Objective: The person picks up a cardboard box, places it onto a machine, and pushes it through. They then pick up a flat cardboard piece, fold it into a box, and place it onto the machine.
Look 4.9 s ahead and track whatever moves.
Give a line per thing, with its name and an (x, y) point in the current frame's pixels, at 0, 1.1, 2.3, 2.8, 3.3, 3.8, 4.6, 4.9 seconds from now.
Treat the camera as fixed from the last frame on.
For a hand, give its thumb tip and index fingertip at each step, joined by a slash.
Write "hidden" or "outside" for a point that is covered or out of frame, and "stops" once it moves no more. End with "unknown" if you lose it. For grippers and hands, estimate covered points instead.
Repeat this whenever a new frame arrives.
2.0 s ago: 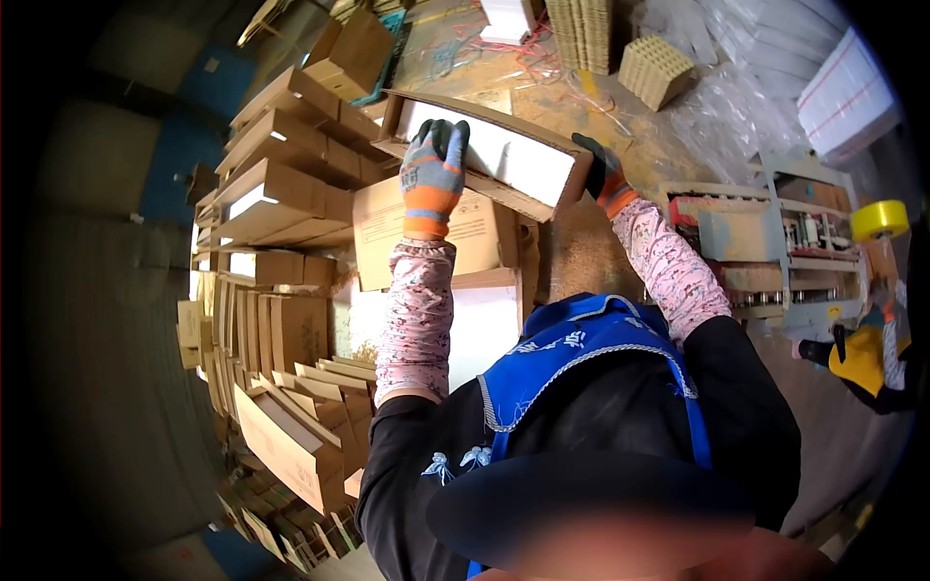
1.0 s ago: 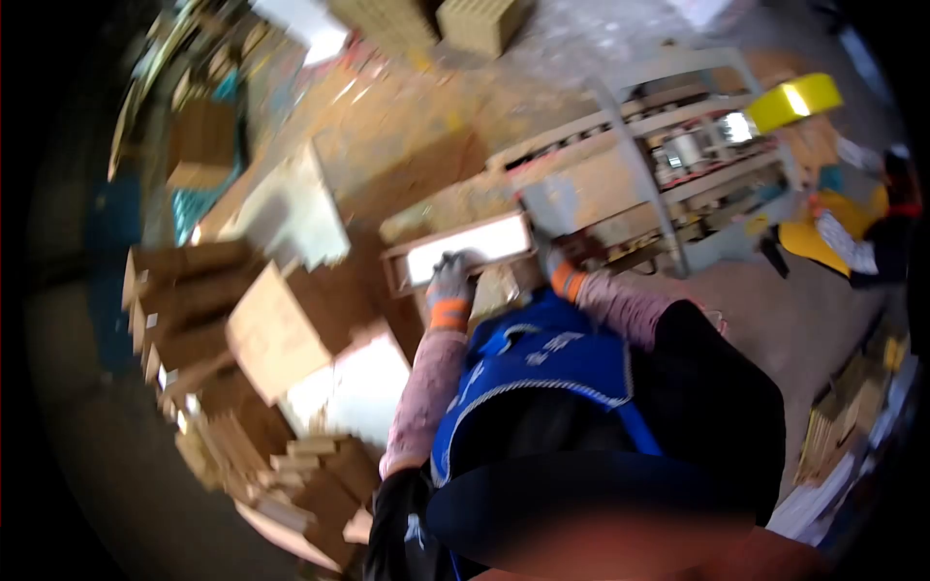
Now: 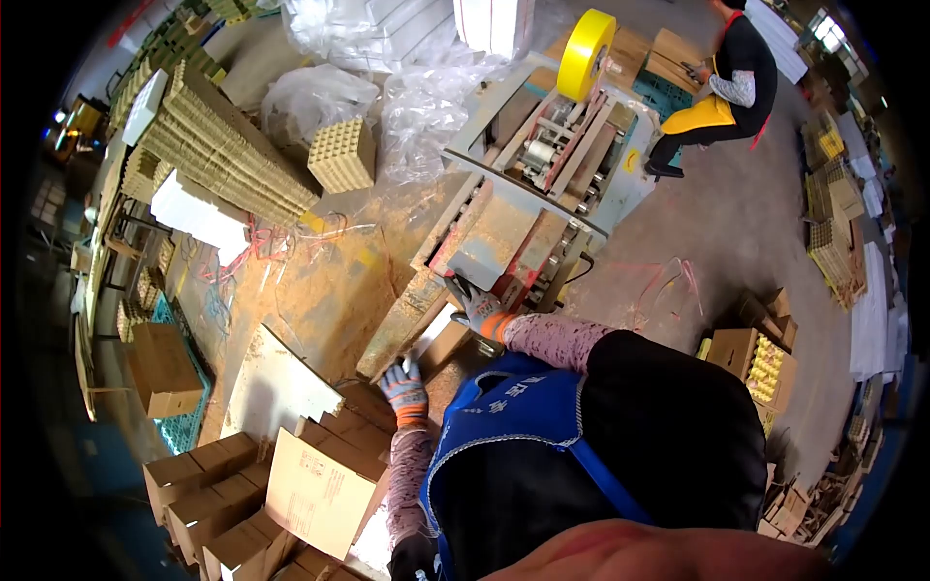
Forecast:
brown cardboard box with white foam insert: (323, 491) (323, 491) (316, 464) (320, 435) (432, 358) (426, 354) (428, 340) (431, 341)
left hand: (417, 368)/(405, 358) (425, 411)/(419, 405) (341, 508)/(326, 514) (316, 491)/(299, 493) (392, 410)/(378, 398) (399, 395)/(370, 391) (418, 358)/(393, 344) (450, 371)/(426, 341)
right hand: (454, 316)/(452, 280) (365, 410)/(348, 401) (294, 397)/(282, 388) (313, 334)/(315, 333) (450, 290)/(441, 294) (460, 308)/(467, 284) (456, 320)/(461, 292) (458, 320)/(445, 298)

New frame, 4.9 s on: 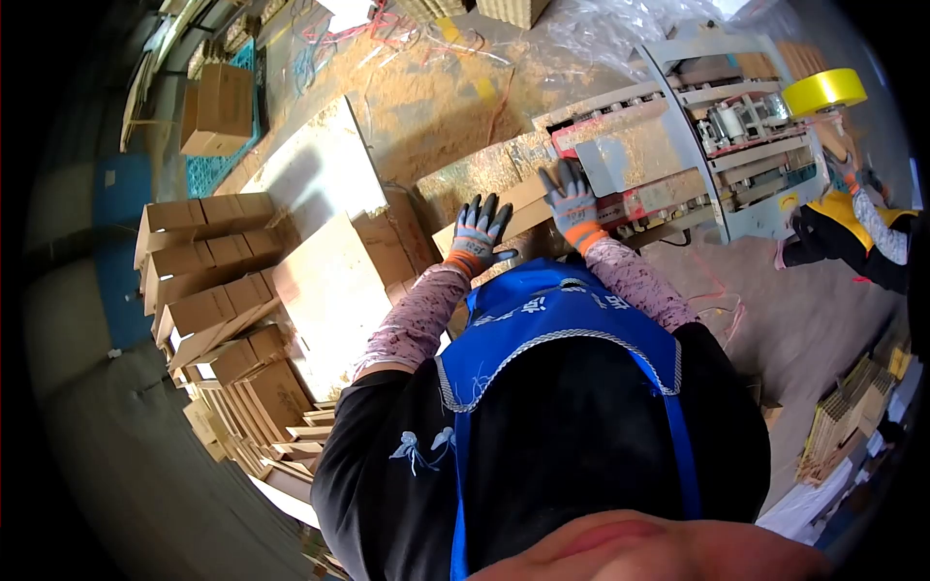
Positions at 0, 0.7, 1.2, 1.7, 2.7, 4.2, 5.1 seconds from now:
brown cardboard box with white foam insert: (516, 208) (833, 222) stops
brown cardboard box with white foam insert: (337, 290) (337, 290) (334, 282) (357, 263) (496, 221) (521, 201) (543, 186)
left hand: (511, 246)/(509, 203) (508, 264)/(505, 248) (328, 330)/(300, 328) (349, 317)/(319, 312) (434, 243)/(429, 229) (485, 236)/(476, 206) (519, 229)/(523, 184)
right hand: (549, 203)/(552, 175) (376, 254)/(354, 227) (347, 222)/(352, 213) (384, 193)/(377, 186) (573, 168)/(564, 169) (580, 200)/(583, 187) (563, 228)/(571, 188)

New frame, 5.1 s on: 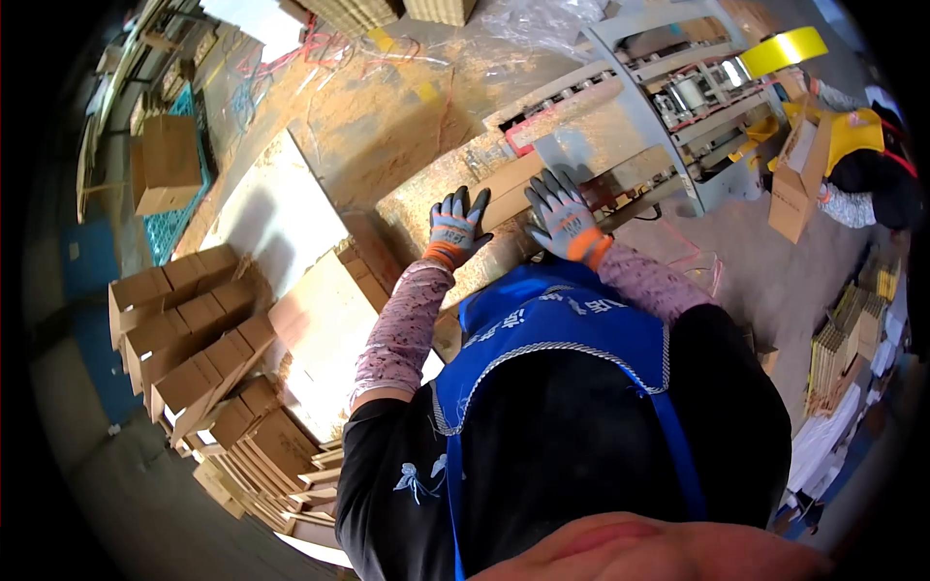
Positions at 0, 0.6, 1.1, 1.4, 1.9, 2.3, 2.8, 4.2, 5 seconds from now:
brown cardboard box with white foam insert: (799, 171) (799, 171) (806, 174) (801, 193) (630, 205) (467, 236) (480, 202) (536, 179) hidden
brown cardboard box with white foam insert: (509, 192) (689, 127) (791, 103) (828, 99) hidden hidden hidden hidden hidden
left hand: (490, 238)/(486, 191) (697, 191)/(690, 139) (800, 165)/(789, 159) (776, 175)/(780, 152) (572, 251)/(583, 220) (434, 282)/(440, 261) (450, 264)/(454, 221) (543, 245)/(548, 219) (522, 202)/(522, 182)
right hand: (535, 230)/(538, 188) (806, 237)/(805, 238) (808, 211)/(799, 192) (800, 233)/(792, 214) (666, 293)/(697, 250) (529, 252)/(525, 220) (576, 257)/(567, 246) (672, 167)/(680, 160) (677, 170)/(678, 161)

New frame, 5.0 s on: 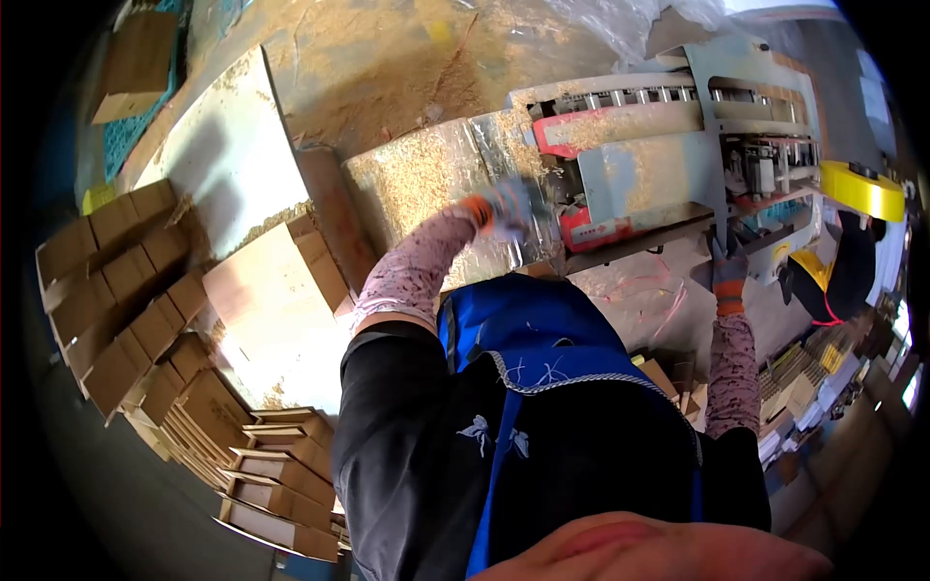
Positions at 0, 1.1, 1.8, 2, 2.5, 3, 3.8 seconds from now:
left hand: (529, 207)/(536, 182) (481, 247)/(493, 211) (447, 227)/(416, 202) (391, 212)/(368, 206) (448, 269)/(433, 244) (273, 365)/(245, 369) (263, 324)/(255, 315)
right hand: (713, 238)/(716, 228) (713, 237)/(715, 229) (708, 237)/(715, 238) (717, 246)/(729, 237) (623, 326)/(629, 306) (439, 314)/(435, 280) (332, 209)/(329, 194)

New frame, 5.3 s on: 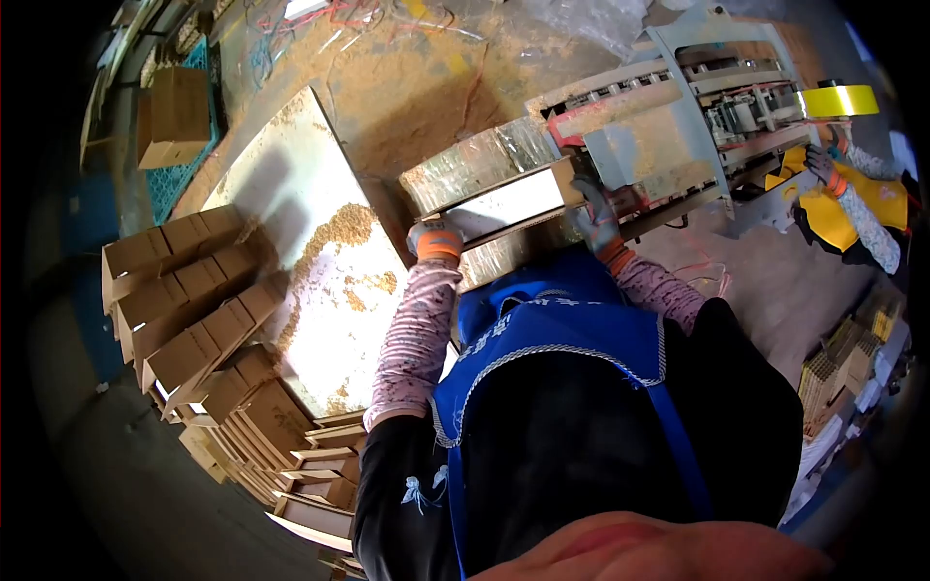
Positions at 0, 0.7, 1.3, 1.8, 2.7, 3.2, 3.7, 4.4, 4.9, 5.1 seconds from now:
brown cardboard box with white foam insert: (501, 206) (511, 194) (573, 177) (853, 158) (853, 158) hidden hidden hidden hidden hidden
brown cardboard box with white foam insert: (312, 520) (312, 520) (312, 520) (312, 520) (312, 520) (312, 520) (312, 520) (312, 520) (312, 520) (347, 517)
left hand: (449, 232)/(440, 236) (496, 234)/(478, 177) (566, 215)/(567, 168) (542, 236)/(537, 230) (593, 229)/(590, 220) (699, 112)/(692, 105) (552, 231)/(539, 246) (439, 469)/(438, 464) (418, 451)/(415, 446) (414, 457)/(412, 451)
right hand: (576, 203)/(578, 180) (549, 187)/(579, 166) (675, 251)/(681, 235) (713, 212)/(732, 193) (761, 245)/(773, 224) (851, 254)/(855, 238) (790, 225)/(784, 214) (467, 386)/(465, 374) (366, 430)/(368, 414) (359, 426)/(362, 419)

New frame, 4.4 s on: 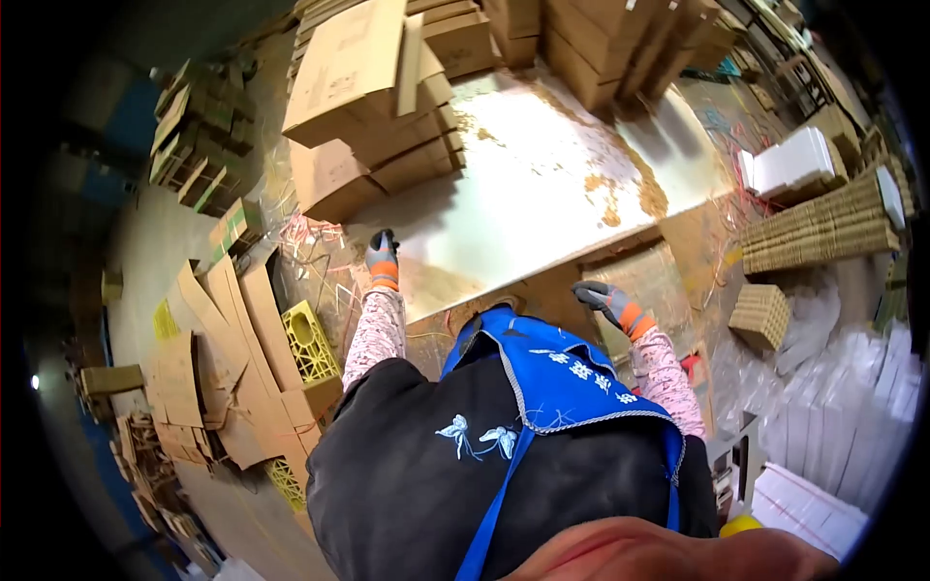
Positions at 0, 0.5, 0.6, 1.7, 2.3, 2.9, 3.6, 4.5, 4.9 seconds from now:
brown cardboard box with white foam insert: (352, 70) (352, 70) (347, 77) (490, 76) (678, 120) (701, 138) (741, 159) (785, 414) (737, 368)
stack of brown cardboard boxes: (407, 123) (407, 123) (433, 105) hidden hidden (570, 101) (692, 169) stops
left hand: (385, 230)/(388, 229) (402, 206)/(399, 203) (396, 199)/(393, 198) (384, 195)/(395, 200) (566, 197)/(569, 197) (609, 188)/(611, 194) (657, 62)/(658, 67) (720, 266)/(724, 259) (634, 260)/(647, 261)
right hand: (581, 291)/(574, 287) (472, 156)/(477, 162) (464, 147)/(461, 152) (577, 163)/(570, 168) (663, 217)/(653, 219) (717, 226)/(707, 224) (771, 223)/(779, 221) (719, 388)/(713, 377) (676, 370)/(670, 363)

